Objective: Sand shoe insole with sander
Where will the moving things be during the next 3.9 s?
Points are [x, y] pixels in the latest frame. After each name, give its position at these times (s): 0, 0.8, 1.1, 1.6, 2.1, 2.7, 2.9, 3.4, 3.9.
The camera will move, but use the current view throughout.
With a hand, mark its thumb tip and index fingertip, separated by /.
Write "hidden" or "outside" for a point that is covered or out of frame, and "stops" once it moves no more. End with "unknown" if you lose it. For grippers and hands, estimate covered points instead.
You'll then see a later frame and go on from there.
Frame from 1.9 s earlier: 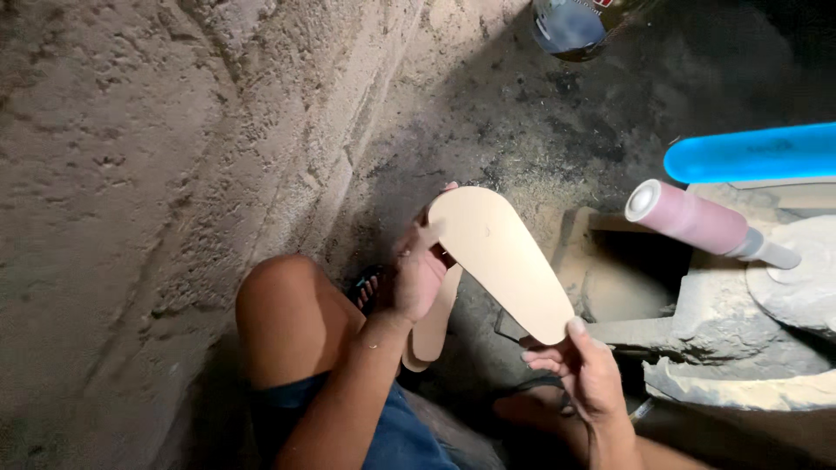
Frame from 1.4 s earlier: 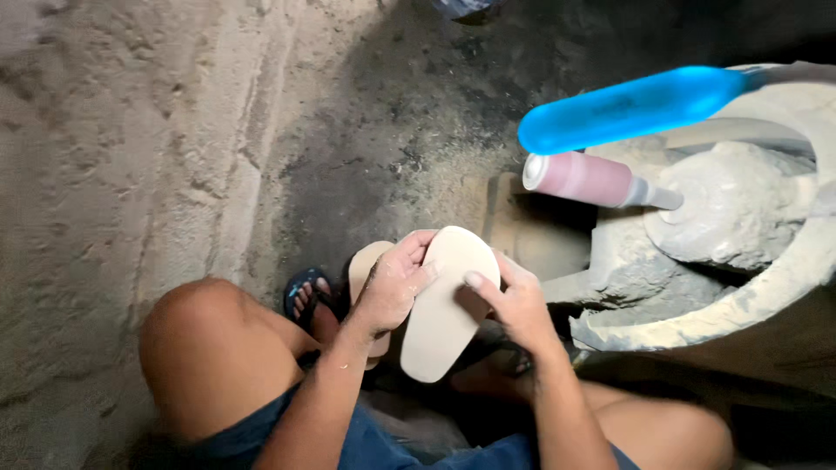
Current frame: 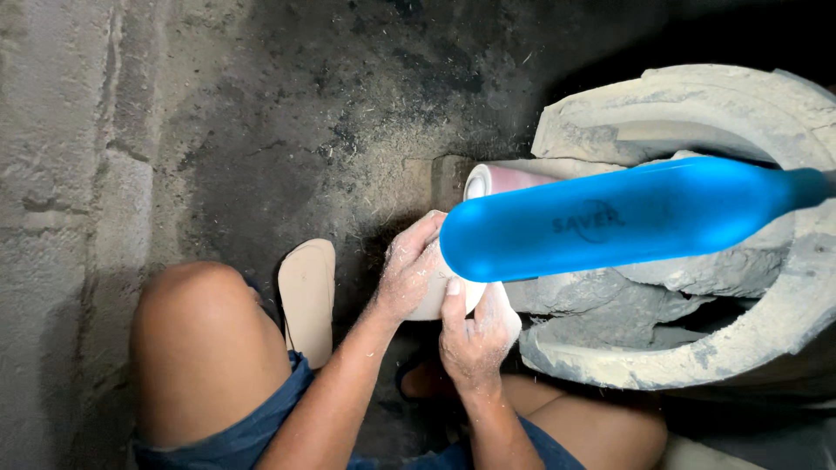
beige shoe insole: [444, 272] [428, 227] [430, 221] [460, 241] [468, 326] [431, 312] [437, 250] [451, 205] [469, 291]
left hand: [453, 233]/[469, 237] [424, 209]/[389, 228] [430, 207]/[388, 217] [451, 248]/[436, 212] [392, 258]/[385, 238] [399, 263]/[391, 242] [431, 239]/[428, 228] [455, 206]/[451, 207] [451, 223]/[457, 232]
right hand: [459, 282]/[457, 272] [436, 234]/[450, 241] [444, 241]/[454, 251] [484, 299]/[486, 296] [538, 391]/[534, 356] [458, 377]/[458, 363] [439, 304]/[453, 310] [460, 255]/[466, 276] [477, 354]/[482, 371]

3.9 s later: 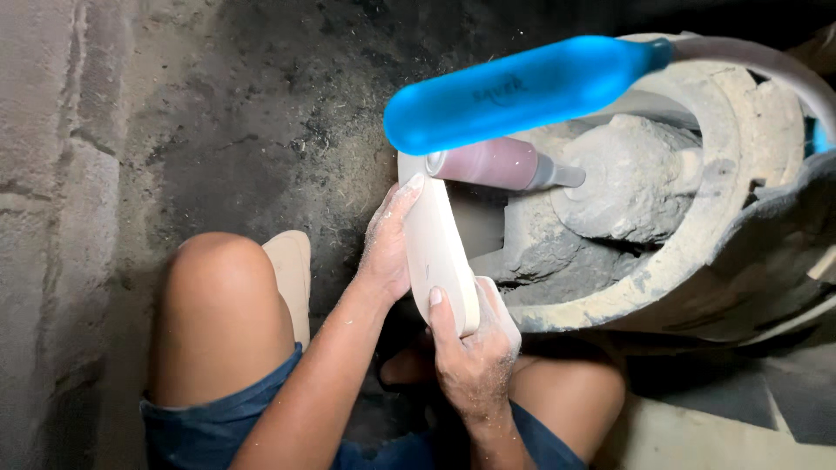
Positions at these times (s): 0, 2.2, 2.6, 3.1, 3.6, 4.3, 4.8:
beige shoe insole: [291, 281] [291, 280] [323, 202] [366, 163] [383, 127] [420, 187] [438, 249]
left hand: [416, 182]/[422, 193] [315, 313]/[254, 287] [365, 220]/[297, 210] [361, 147]/[355, 158] [399, 119]/[395, 133] [420, 150]/[431, 141] [429, 183]/[434, 181]
right hand: [442, 292]/[449, 312] [606, 451]/[627, 433] [381, 323]/[394, 270] [403, 217]/[397, 230] [416, 174]/[415, 203] [441, 248]/[442, 254] [455, 326]/[459, 315]

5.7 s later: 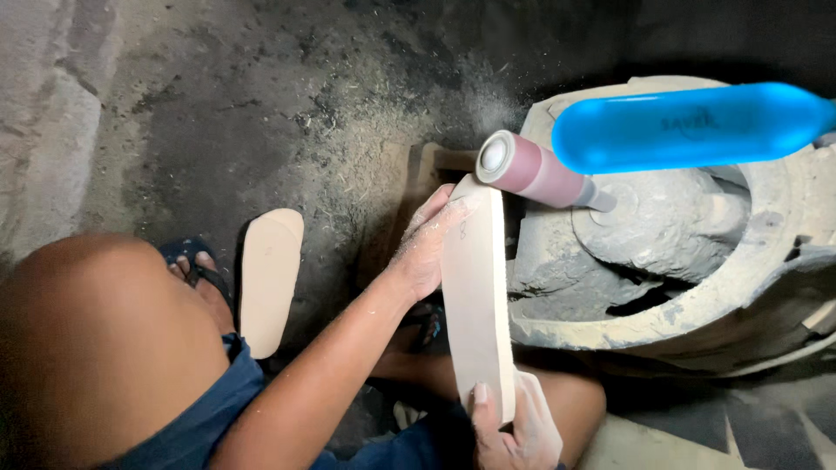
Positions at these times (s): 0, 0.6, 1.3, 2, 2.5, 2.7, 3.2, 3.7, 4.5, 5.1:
beige shoe insole: [477, 298] [430, 259] [443, 237] [438, 236] [448, 230] [455, 229] [424, 198] [444, 197] stops
left hand: [472, 202]/[476, 203] [441, 215]/[421, 204] [454, 202]/[441, 213] [449, 196]/[440, 208] [463, 201]/[446, 194] [475, 205]/[454, 189] [393, 204]/[386, 235] [443, 195]/[442, 203] [438, 197]/[435, 208] [447, 200]/[444, 202]
right hand: [486, 384]/[486, 384] [454, 228]/[462, 255] [476, 206]/[471, 236] [473, 197]/[466, 222] [483, 224]/[486, 224] [491, 241]/[495, 236] [463, 206]/[459, 211] [473, 207]/[470, 234] [470, 205]/[467, 233] [479, 218]/[469, 245]

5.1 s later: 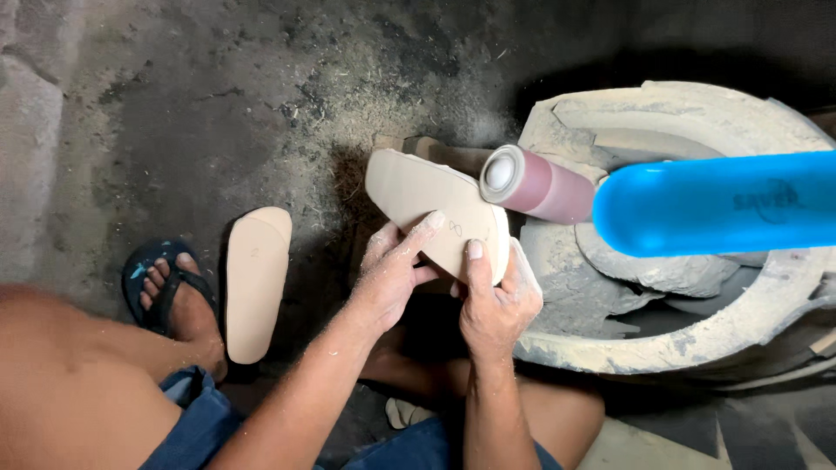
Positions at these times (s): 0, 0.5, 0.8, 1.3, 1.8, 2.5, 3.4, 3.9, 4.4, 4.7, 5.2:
beige shoe insole: [438, 211] [450, 214] [435, 196] [464, 219] [479, 254] [439, 241] [483, 288] [464, 325] [440, 285] [454, 275] [451, 279]
left hand: [443, 215]/[440, 212] [455, 242]/[442, 208] [440, 201]/[428, 184] [462, 214]/[463, 187] [478, 255]/[482, 221] [430, 221]/[429, 206] [473, 194]/[487, 169] [489, 269]/[492, 230] [465, 205]/[464, 209] [480, 185]/[489, 205] [477, 226]/[467, 231]
right hand: [479, 239]/[468, 267] [485, 292]/[488, 298] [468, 246]/[470, 268] [487, 291]/[485, 298] [490, 345]/[494, 340] [465, 288]/[459, 274] [498, 358]/[503, 354] [453, 414]/[453, 402] [457, 229]/[461, 256] [474, 212]/[475, 251] [474, 264]/[473, 279]

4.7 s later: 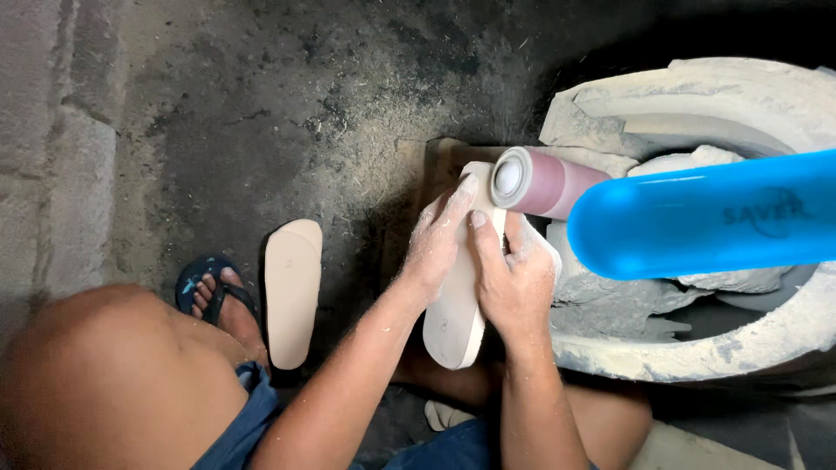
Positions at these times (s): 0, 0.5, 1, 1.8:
beige shoe insole: [464, 268] [466, 272] [447, 240] [462, 231]
left hand: [484, 175]/[498, 195] [489, 217]/[482, 223] [453, 204]/[446, 217] [486, 222]/[468, 202]
right hand: [479, 203]/[484, 242] [488, 256]/[488, 272] [467, 217]/[473, 247] [488, 255]/[493, 266]

